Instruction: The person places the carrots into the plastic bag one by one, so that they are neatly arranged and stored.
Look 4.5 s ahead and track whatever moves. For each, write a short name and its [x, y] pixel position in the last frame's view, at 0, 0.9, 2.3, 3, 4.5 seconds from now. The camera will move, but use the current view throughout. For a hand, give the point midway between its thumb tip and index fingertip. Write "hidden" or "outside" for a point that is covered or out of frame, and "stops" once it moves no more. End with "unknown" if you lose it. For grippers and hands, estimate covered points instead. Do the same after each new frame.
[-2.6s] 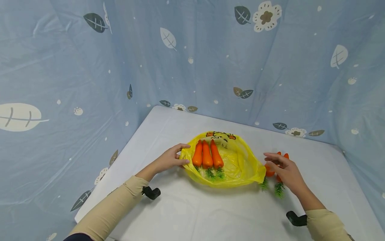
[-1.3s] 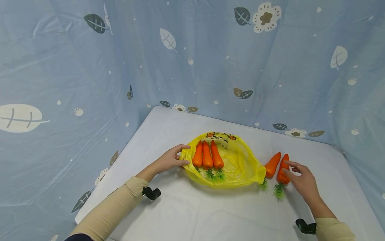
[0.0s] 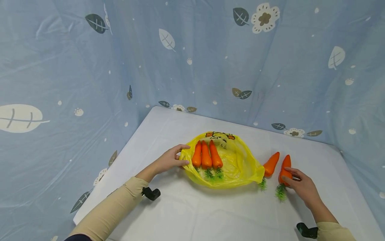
orange carrot with green top: [285, 171] [284, 170] [280, 164] [276, 162] [265, 158]
right hand: [285, 173] [285, 174] [281, 169] [278, 167] [269, 165]

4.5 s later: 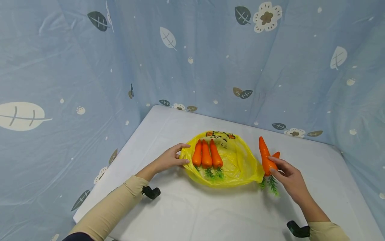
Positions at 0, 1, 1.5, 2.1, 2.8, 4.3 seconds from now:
orange carrot with green top: [266, 157] [252, 157] [245, 158] [239, 157] [233, 154] [224, 152]
right hand: [269, 165] [257, 165] [250, 165] [242, 164] [234, 159] [224, 156]

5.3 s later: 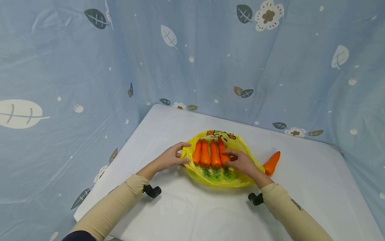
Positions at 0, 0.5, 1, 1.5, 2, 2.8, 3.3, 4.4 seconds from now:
right hand: [222, 159] [224, 160] [226, 159] [232, 155] [239, 152] [253, 155] [262, 157] [271, 166]

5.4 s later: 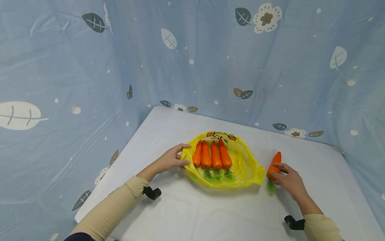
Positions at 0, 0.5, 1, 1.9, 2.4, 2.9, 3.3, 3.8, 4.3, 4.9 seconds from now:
orange carrot with green top: [275, 167] [288, 172] [287, 171] [285, 168] [284, 167] [282, 166] [281, 165] [279, 163] [276, 162] [271, 159]
right hand: [273, 170] [287, 174] [286, 174] [288, 173] [286, 172] [283, 171] [282, 170] [280, 169] [276, 168] [273, 167]

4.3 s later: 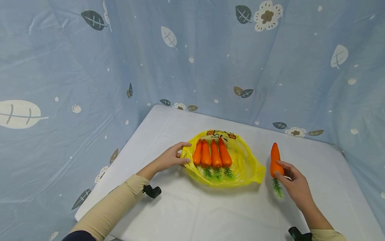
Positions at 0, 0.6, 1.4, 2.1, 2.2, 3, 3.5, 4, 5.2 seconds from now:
orange carrot with green top: [276, 161] [271, 158] [262, 157] [252, 155] [250, 156] [240, 155] [236, 153] [233, 151] [232, 150]
right hand: [276, 167] [273, 166] [264, 165] [256, 163] [253, 163] [243, 162] [238, 158] [233, 155] [231, 154]

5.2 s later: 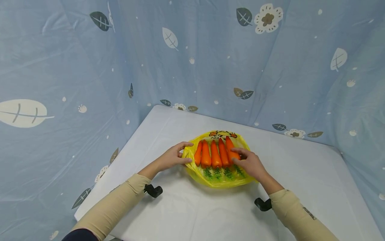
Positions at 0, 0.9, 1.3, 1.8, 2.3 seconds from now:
right hand: [230, 155] [231, 161] [230, 163] [230, 163] [235, 163]

